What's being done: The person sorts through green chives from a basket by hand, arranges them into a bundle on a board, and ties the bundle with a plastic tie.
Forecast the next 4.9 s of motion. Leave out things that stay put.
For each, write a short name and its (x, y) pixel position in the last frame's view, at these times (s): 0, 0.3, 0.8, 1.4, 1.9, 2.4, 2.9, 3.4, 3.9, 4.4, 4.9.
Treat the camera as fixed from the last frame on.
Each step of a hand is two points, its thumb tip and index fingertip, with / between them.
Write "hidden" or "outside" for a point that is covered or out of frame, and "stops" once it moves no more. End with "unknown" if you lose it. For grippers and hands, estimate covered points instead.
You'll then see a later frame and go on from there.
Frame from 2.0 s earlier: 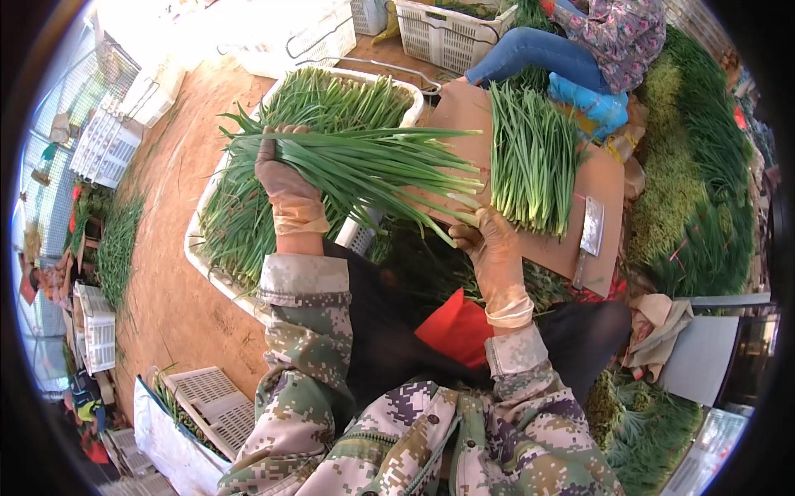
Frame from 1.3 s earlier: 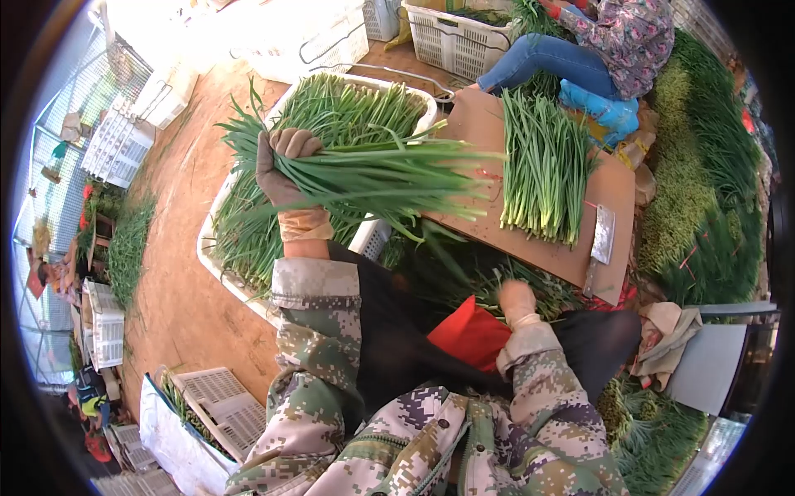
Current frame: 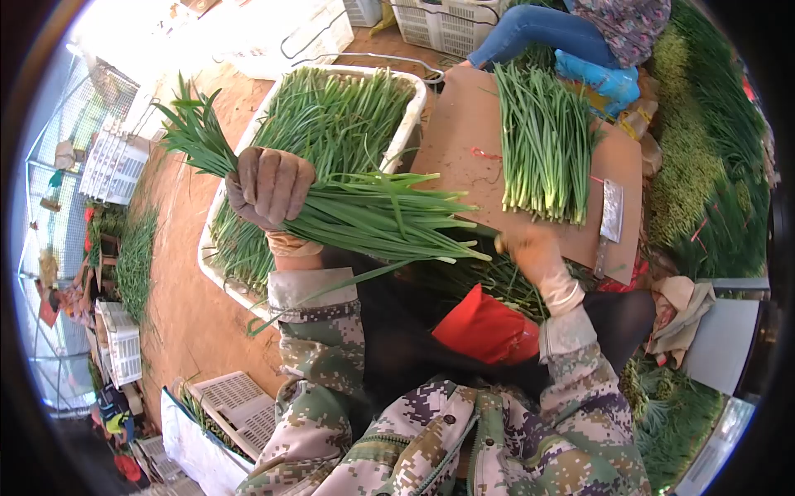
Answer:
handful of green chives: (329, 206) (322, 218) (325, 223) (304, 268) (320, 276) (318, 266) (364, 206) (496, 178) (613, 210) (603, 194) (436, 193)
left hand: (225, 177)/(247, 196) (227, 183)/(250, 205) (233, 186)/(258, 209) (189, 301)/(225, 303) (205, 323)/(234, 318) (186, 284)/(220, 288) (244, 113)/(250, 142) (481, 73)/(491, 85) (575, 126)/(568, 129) (571, 311)/(569, 285) (449, 303)/(442, 276)
right hand: (506, 246)/(504, 250) (519, 275)/(525, 265) (464, 192)/(444, 189) (523, 263)/(529, 232) (457, 253)/(445, 205) (507, 233)/(492, 244) (534, 240)/(541, 215) (489, 272)/(512, 151) (599, 217)/(587, 189) (591, 221)/(585, 202) (501, 271)/(490, 253)

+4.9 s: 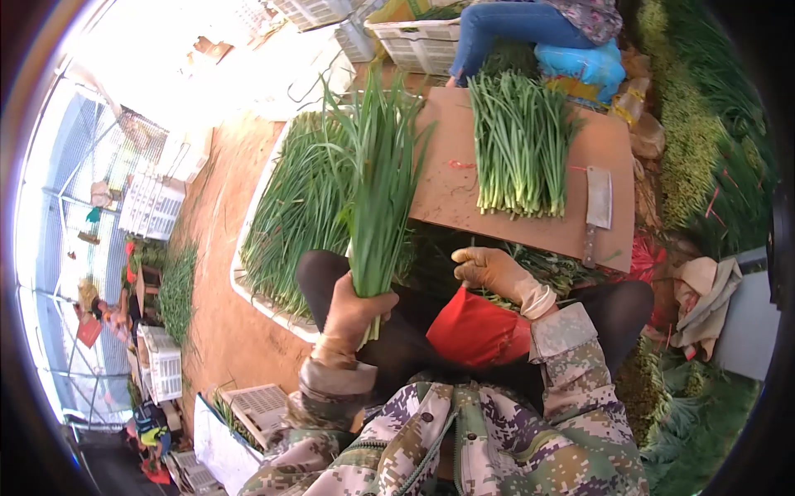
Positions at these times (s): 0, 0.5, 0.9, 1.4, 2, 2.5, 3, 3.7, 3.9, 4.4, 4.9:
handful of green chives: (379, 205) (386, 221) (423, 184) (489, 189) (464, 210) (453, 220) (467, 230) (472, 237) (470, 233) (408, 221) (472, 202)
left hand: (399, 296)/(395, 273) (407, 275)/(429, 246) (460, 281)/(454, 263) (483, 293)/(456, 259) (481, 314)/(484, 292) (469, 309)/(470, 293) (478, 319)/(479, 302) (481, 329)/(485, 307) (477, 329)/(483, 303) (436, 295)/(449, 267) (473, 302)/(471, 286)
right hand: (461, 268)/(457, 254) (469, 264)/(472, 255) (442, 279)/(428, 245) (458, 246)/(456, 214) (458, 251)/(454, 222) (508, 205)/(512, 181) (479, 217)/(478, 176) (491, 212)/(490, 204) (509, 204)/(496, 201) (504, 265)/(499, 273) (443, 278)/(438, 243)

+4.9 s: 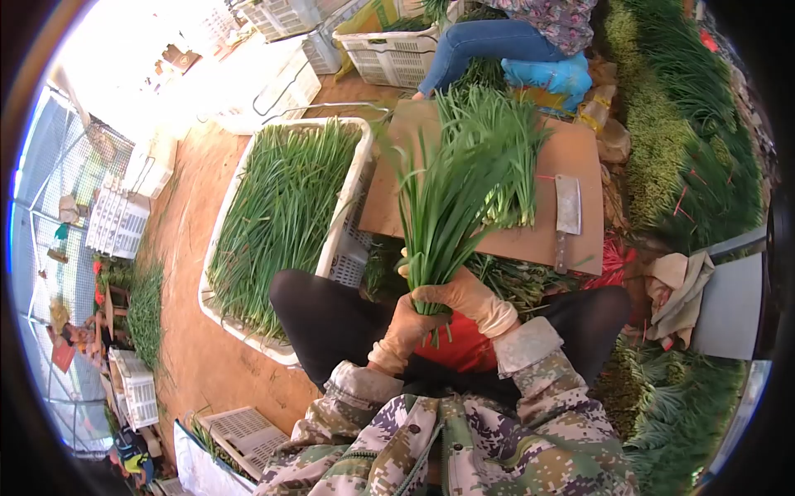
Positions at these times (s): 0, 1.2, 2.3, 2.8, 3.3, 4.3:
handful of green chives: (445, 217) (473, 128) hidden hidden hidden hidden
left hand: (449, 316)/(447, 300) (486, 220)/(482, 203) (448, 194)/(446, 200) (422, 175)/(420, 174) (438, 157)/(434, 160) (421, 207)/(418, 206)
right hand: (420, 295)/(412, 259) (454, 154)/(456, 149) (535, 178)/(545, 168) (550, 184)/(548, 181) (557, 173)/(554, 168) (557, 187)/(559, 191)

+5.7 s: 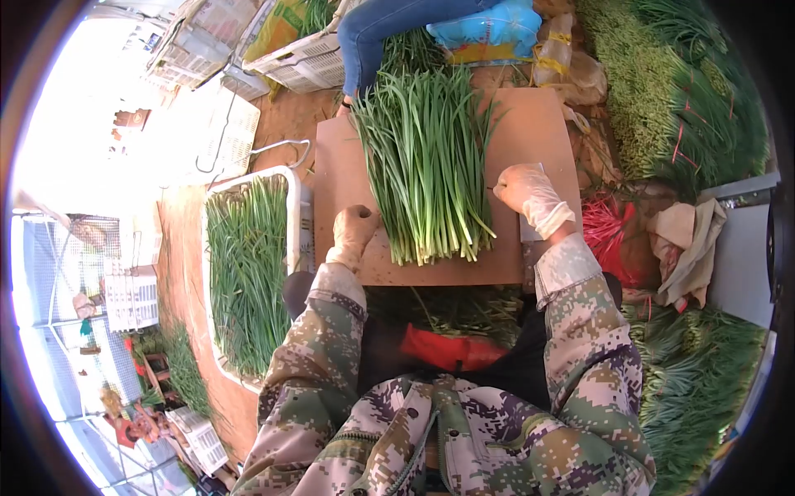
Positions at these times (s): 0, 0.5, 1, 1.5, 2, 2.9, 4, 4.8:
red plastic tie: (488, 188) (375, 219) (369, 211) (372, 208) (375, 212) (373, 200) (375, 191) (437, 178)
left hand: (378, 214)/(369, 216) (372, 219)/(374, 221) (366, 214)/(367, 205) (364, 205)/(368, 203) (364, 209)/(369, 209) (367, 191)/(370, 193) (375, 193)/(375, 190) (379, 178)/(374, 180)
right hand: (501, 187)/(507, 188) (495, 171)/(491, 170) (489, 184)/(482, 176) (489, 174)/(488, 174) (491, 192)/(488, 200) (468, 180)/(464, 187) (451, 185)/(448, 193) (448, 185)/(448, 190)

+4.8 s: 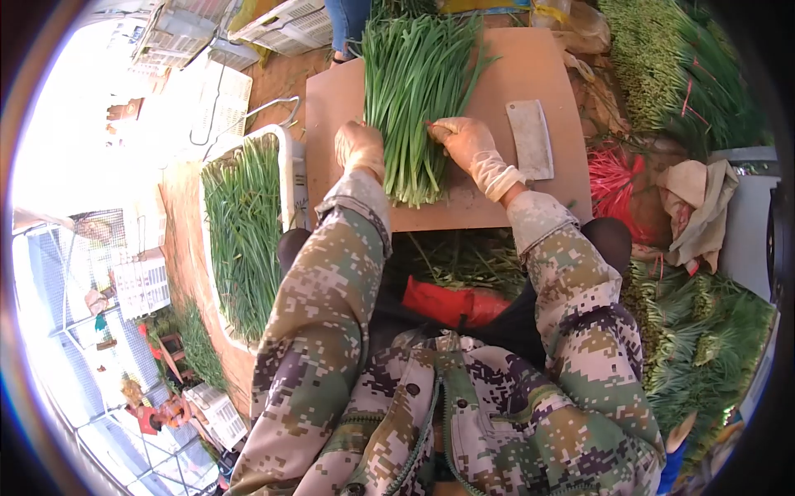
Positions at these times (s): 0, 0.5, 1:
red plastic tie: (429, 125) (480, 161) (482, 162)
right hand: (434, 129)/(436, 134) (504, 184)/(514, 182) (470, 199)/(476, 197)

